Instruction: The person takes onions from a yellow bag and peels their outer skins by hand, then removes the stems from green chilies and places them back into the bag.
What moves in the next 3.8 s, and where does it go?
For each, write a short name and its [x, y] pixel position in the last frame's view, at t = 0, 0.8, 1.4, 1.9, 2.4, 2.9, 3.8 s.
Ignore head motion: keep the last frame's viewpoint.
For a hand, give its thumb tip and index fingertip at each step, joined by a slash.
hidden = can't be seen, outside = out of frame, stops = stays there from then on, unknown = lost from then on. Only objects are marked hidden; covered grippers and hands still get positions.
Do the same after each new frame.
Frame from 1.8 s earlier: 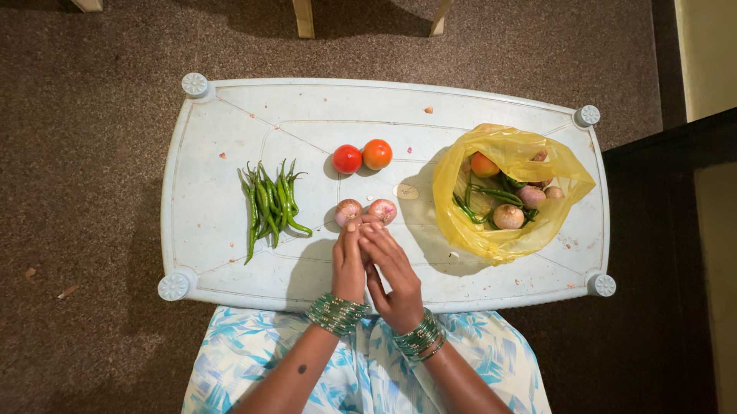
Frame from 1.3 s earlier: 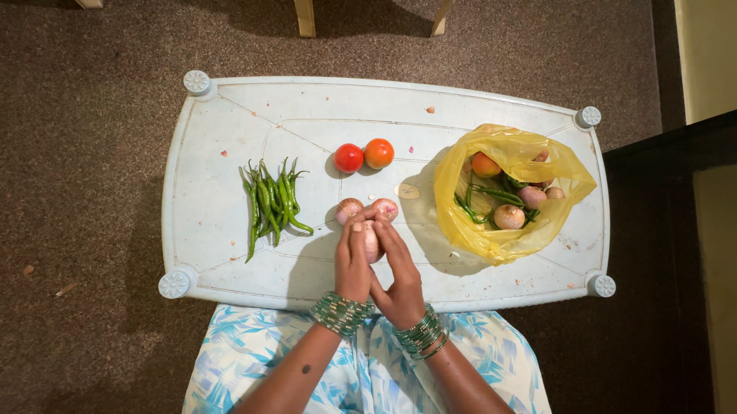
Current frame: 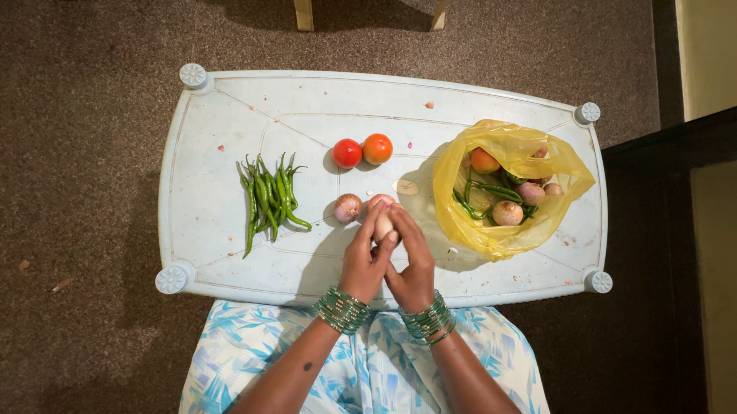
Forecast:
left hand: [394, 235]/[381, 203] [396, 233]/[388, 203] [399, 236]/[385, 201] [403, 241]/[387, 205] [407, 242]/[389, 203] stops

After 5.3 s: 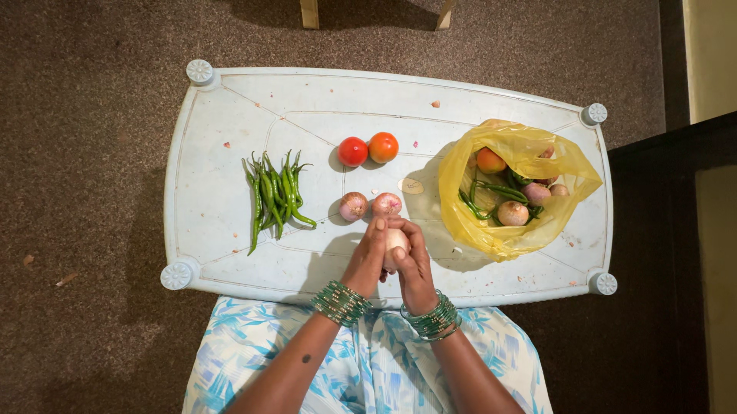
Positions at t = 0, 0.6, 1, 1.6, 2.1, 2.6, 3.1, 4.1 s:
large pale pink onion: [395, 247] [411, 255] [397, 244] [411, 252] [398, 248] [410, 251] [401, 243] [392, 238]
left hand: [378, 221]/[394, 213] [393, 235]/[405, 232] [384, 227]/[396, 222] [411, 241]/[407, 218] [387, 224]/[396, 221] [406, 238]/[401, 217] [379, 223]/[388, 231] [365, 218]/[394, 226]
right hand: [400, 249]/[391, 223] [434, 228]/[405, 234] [405, 240]/[394, 224] [440, 229]/[414, 232] [414, 231]/[407, 231] [430, 227]/[425, 210] [403, 240]/[402, 223] [396, 244]/[396, 214]

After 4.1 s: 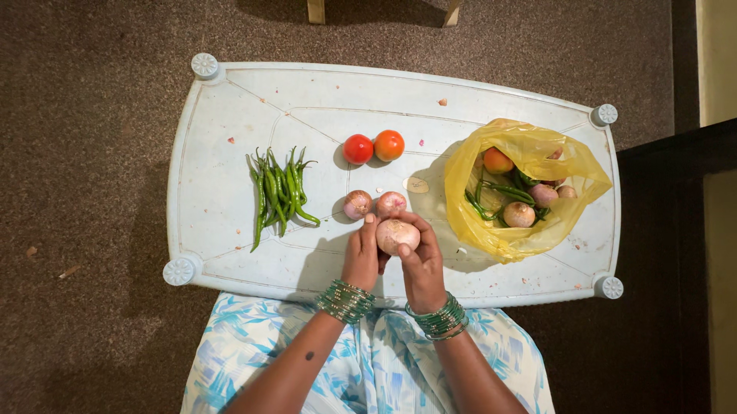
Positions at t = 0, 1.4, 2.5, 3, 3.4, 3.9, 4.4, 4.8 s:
large pale pink onion: [397, 237] [414, 242] [417, 253] [407, 245] [399, 259] [394, 252] [405, 250] [402, 252]
left hand: [370, 216]/[399, 225] [392, 227]/[408, 211] [414, 253]/[413, 236] [420, 258]/[403, 224] [388, 235]/[407, 237] [367, 227]/[394, 243] [416, 253]/[401, 239] [384, 230]/[400, 237]
right hand: [402, 243]/[402, 213] [444, 231]/[418, 222] [439, 234]/[428, 219] [428, 234]/[420, 218] [414, 234]/[396, 235] [400, 245]/[386, 231] [428, 229]/[406, 231] [418, 232]/[400, 230]

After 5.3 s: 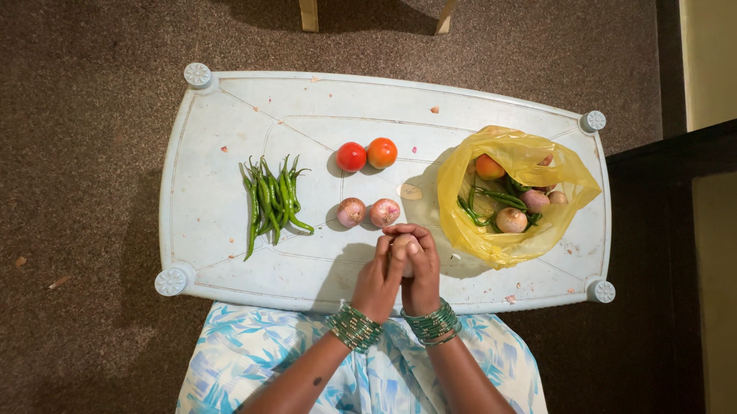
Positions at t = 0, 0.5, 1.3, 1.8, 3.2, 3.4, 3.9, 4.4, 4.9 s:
large pale pink onion: [405, 254] [414, 260] [398, 258] [407, 253] [402, 257] [394, 259] [370, 256] [363, 254] [361, 253]
left hand: [399, 247]/[396, 234] [400, 249]/[402, 248] [376, 233]/[394, 252] [417, 255]/[402, 240] [390, 248]/[394, 238] [379, 251]/[380, 244] [371, 241]/[361, 241] [368, 254]/[353, 245] [365, 254]/[351, 237]
right hand: [413, 243]/[401, 233] [436, 232]/[419, 237] [419, 237]/[405, 240] [431, 233]/[411, 226] [430, 236]/[408, 236] [419, 241]/[403, 237] [383, 250]/[384, 242] [367, 260]/[370, 243] [368, 264]/[371, 239]

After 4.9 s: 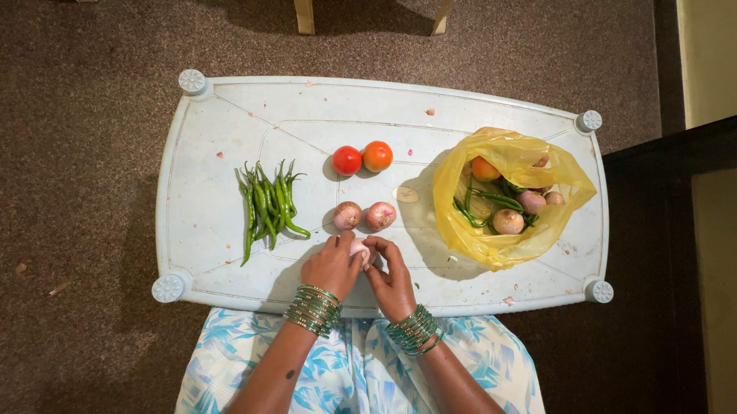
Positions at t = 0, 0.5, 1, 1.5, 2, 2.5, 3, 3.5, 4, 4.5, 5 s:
yellow plastic bag: [507, 198] [507, 198] [507, 198] [507, 198] [507, 198] [510, 180] [506, 176] [510, 178] [499, 184] stops
left hand: [363, 255]/[349, 239] [351, 246]/[339, 237] [354, 235]/[343, 230] [376, 237]/[371, 225] [420, 247]/[421, 231] [466, 159]/[497, 130] [463, 151]/[489, 116] [455, 166]/[487, 123] [487, 199]/[496, 159] [482, 174]/[485, 147] [479, 180]/[476, 170]
right hand: [366, 265]/[369, 241] [372, 272]/[368, 250] [355, 286]/[349, 265] [414, 241]/[416, 222] [507, 213]/[509, 202] [543, 165]/[546, 139] [523, 208]/[545, 134] [533, 207]/[558, 137] [510, 178]/[520, 159] [502, 176]/[510, 169] [544, 172]/[548, 157]

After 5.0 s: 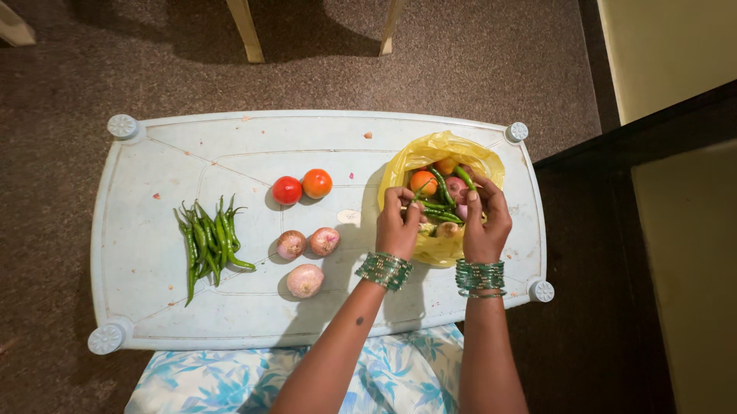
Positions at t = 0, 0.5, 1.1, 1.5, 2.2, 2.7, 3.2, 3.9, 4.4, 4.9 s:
dark green chili: [417, 195] [343, 271] [316, 287] [315, 301] [329, 294] [337, 288] [343, 291] [323, 287] [316, 284] [309, 282]
light green chili: [464, 177] [364, 252] [323, 273] [319, 283] [330, 290] [341, 286] [346, 287] [329, 283] [324, 283] [314, 301]
left hand: [415, 204]/[412, 195] [343, 254]/[350, 249] [310, 280]/[321, 260] [311, 271]/[321, 248] [321, 275]/[342, 267] [332, 276]/[349, 265] [335, 276]/[353, 266] [315, 263]/[336, 270] [306, 260]/[326, 268] [301, 257]/[317, 271]
right hand: [472, 194]/[475, 179] [376, 270]/[375, 252] [319, 298]/[315, 288] [320, 299]/[310, 307] [335, 285]/[322, 296] [348, 272]/[330, 290] [355, 271]/[337, 293] [327, 302]/[326, 319] [330, 302]/[332, 322] [326, 319]/[334, 341]

